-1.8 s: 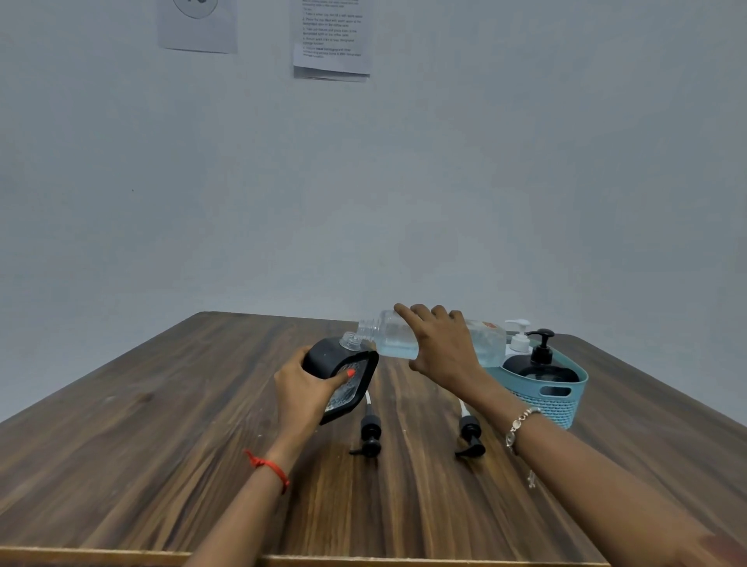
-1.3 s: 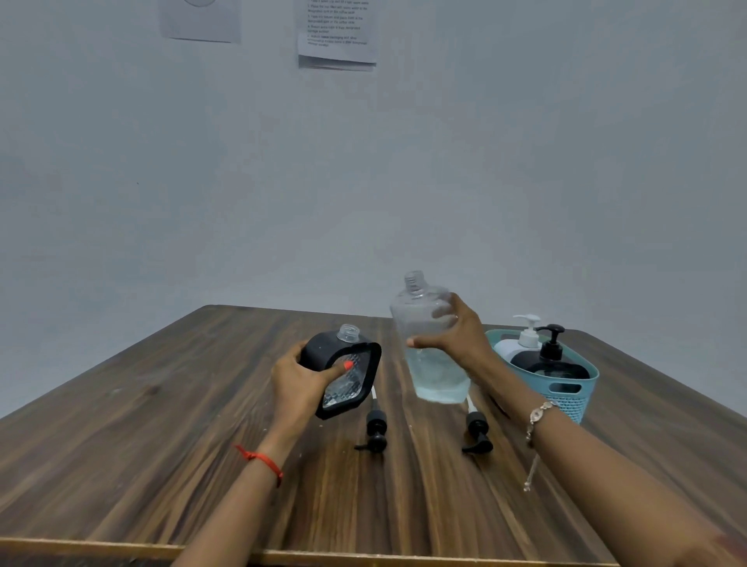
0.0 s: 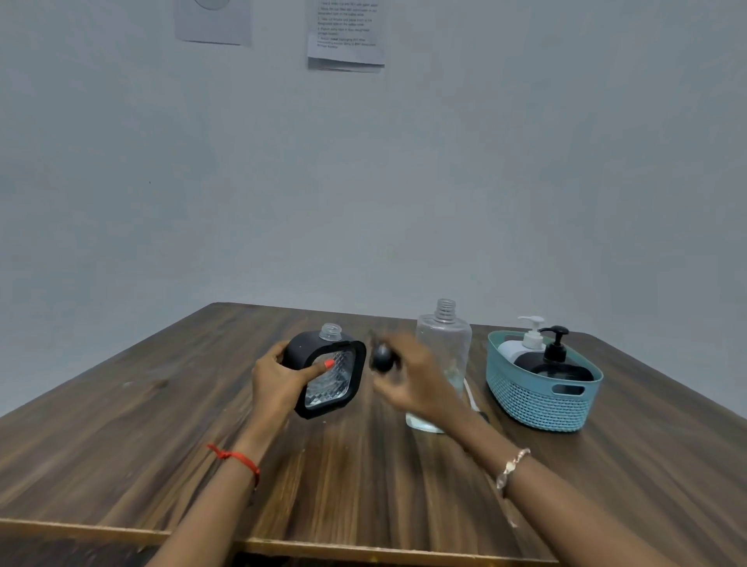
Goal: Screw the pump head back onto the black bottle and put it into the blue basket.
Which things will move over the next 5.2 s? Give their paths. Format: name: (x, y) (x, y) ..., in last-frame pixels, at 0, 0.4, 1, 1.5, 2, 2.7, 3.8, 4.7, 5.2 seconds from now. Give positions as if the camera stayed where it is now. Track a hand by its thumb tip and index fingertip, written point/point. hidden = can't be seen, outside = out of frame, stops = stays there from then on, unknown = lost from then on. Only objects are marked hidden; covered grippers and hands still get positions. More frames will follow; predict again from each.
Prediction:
black square bottle with clear window: (327, 373) (356, 378) (372, 375) (378, 368) (388, 360) (402, 362) (531, 288) (522, 315) (521, 333)
black pump head with short tube: (383, 357) (408, 256) (385, 316) (387, 306) (401, 295) (408, 294) (564, 228) (536, 281) (534, 304)
left hand: (334, 366)/(309, 346) (361, 370)/(337, 346) (375, 368)/(358, 339) (382, 358)/(364, 331) (390, 350)/(378, 321) (400, 349)/(393, 324) (551, 267)/(525, 245) (521, 307)/(517, 298) (513, 316)/(514, 316)
right hand: (376, 369)/(369, 341) (399, 256)/(411, 226) (367, 313)/(401, 339) (415, 319)/(402, 297) (383, 308)/(402, 311) (395, 307)/(397, 300) (559, 278)/(555, 240) (542, 314)/(535, 290) (546, 339)/(535, 320)

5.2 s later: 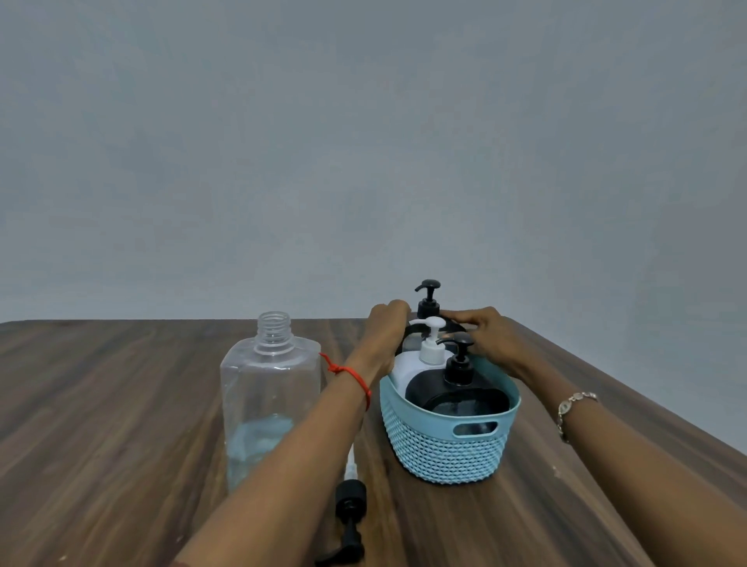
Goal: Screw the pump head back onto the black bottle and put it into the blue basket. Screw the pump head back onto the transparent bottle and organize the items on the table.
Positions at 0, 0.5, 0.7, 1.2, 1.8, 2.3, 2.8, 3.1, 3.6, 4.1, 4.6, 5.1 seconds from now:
black square bottle with clear window: (425, 333) (418, 343) (408, 345) stops
tall transparent bottle: (272, 409) (272, 409) (272, 409) (272, 409) (272, 409) (272, 409) (280, 433) stops
black pump head with short tube: (428, 300) (421, 316) (427, 320) stops
black pump head with long tube: (350, 504) (350, 504) (350, 504) (350, 504) (352, 518) (378, 278) (407, 54) (392, 67) (330, 157) (281, 298) (284, 306) (275, 306)
left hand: (405, 318)/(404, 319) (394, 311)/(413, 328) (395, 308)/(415, 333) (386, 233)/(396, 284) (192, 406)/(190, 385) (228, 413)/(201, 371) (266, 405)/(241, 356) (267, 393)/(246, 348) (274, 394)/(256, 357) (284, 389)/(271, 343) (287, 396)/(273, 346) (288, 401)/(271, 343)
right hand: (450, 344)/(437, 319) (458, 359)/(452, 358) (471, 356)/(436, 351) (495, 276)/(464, 253) (337, 536)/(314, 509) (363, 286)/(363, 276) (402, 6)/(395, 34) (383, 28)/(377, 49) (311, 144)/(314, 157) (248, 311)/(277, 321) (294, 311)/(294, 311) (231, 298)/(282, 320)

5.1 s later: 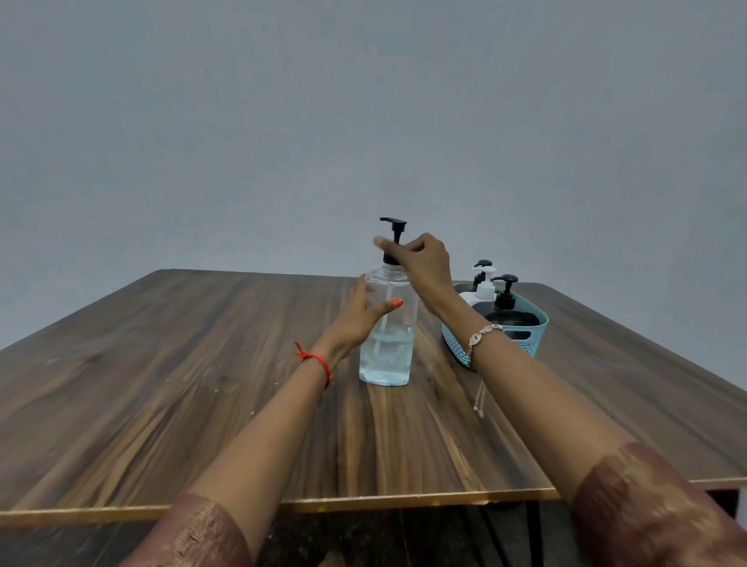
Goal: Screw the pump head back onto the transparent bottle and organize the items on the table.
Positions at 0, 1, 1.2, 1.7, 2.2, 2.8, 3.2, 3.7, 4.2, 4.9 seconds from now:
tall transparent bottle: (390, 326) (388, 328) (384, 326) (386, 326) (388, 328) (385, 326) (390, 328) (385, 327) (386, 328) (423, 239)
black pump head with long tube: (394, 247) (393, 247) (385, 247) (391, 246) (393, 246) (392, 249) (396, 250) (390, 249) (395, 249) (444, 141)
left hand: (410, 296)/(386, 272) (411, 296)/(384, 272) (404, 297)/(379, 274) (409, 297)/(375, 273) (405, 296)/(372, 274) (404, 306)/(381, 282) (394, 317)/(383, 283) (388, 312)/(381, 283) (381, 315)/(389, 302) (414, 219)/(408, 219)
right hand: (377, 238)/(403, 253) (371, 255)/(392, 252) (379, 261)/(377, 253) (377, 260)/(384, 254) (381, 265)/(383, 254) (377, 270)/(381, 259) (384, 231)/(392, 220) (398, 227)/(391, 231) (394, 297)/(391, 312) (429, 231)/(438, 207)

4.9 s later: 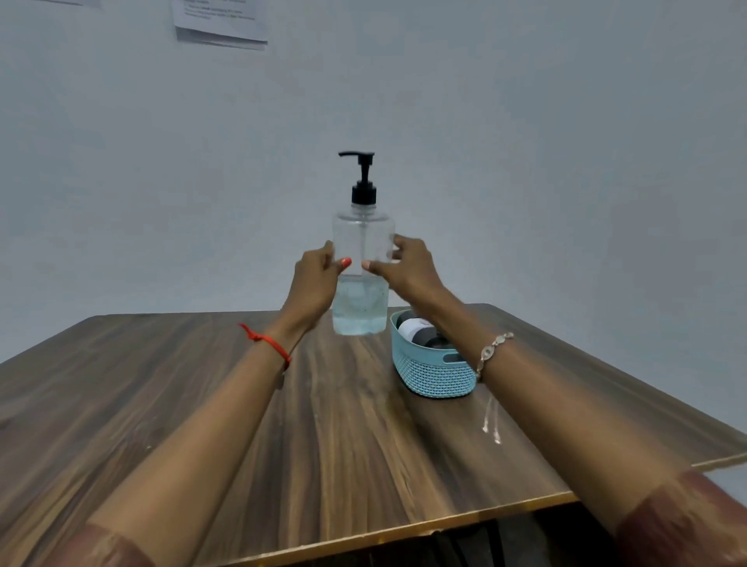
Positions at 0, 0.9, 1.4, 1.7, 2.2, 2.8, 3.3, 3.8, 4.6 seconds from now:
black square bottle with clear window: (409, 319) (409, 319) (409, 319) (409, 319) (409, 319) (411, 316) (334, 315) (280, 328) (275, 342)
tall transparent bottle: (362, 271) (443, 267) (444, 282) (438, 286) stops
black pump head with short tube: (426, 295) (426, 295) (426, 295) (426, 295) (426, 295) (425, 293) (348, 289) (291, 300) (284, 306)
black pump head with long tube: (364, 186) (446, 224) (447, 243) (441, 246) (435, 248) stops
blue woven basket: (435, 364) (435, 364) (435, 364) (435, 364) (435, 364) (439, 366) (355, 370) (303, 381) (294, 386)
left hand: (351, 254)/(346, 254) (427, 267)/(438, 260) (433, 276)/(439, 269) (428, 282)/(435, 276) (404, 290)/(404, 292) (414, 341)/(422, 338) (327, 343)/(338, 341) (256, 365)/(274, 359) (294, 409)/(253, 366)
right hand: (364, 264)/(373, 241) (449, 265)/(452, 248) (449, 279)/(454, 265) (443, 281)/(452, 269) (448, 294)/(441, 303) (461, 339)/(449, 336) (385, 338)/(372, 339) (339, 346)/(325, 347) (306, 421)/(338, 374)

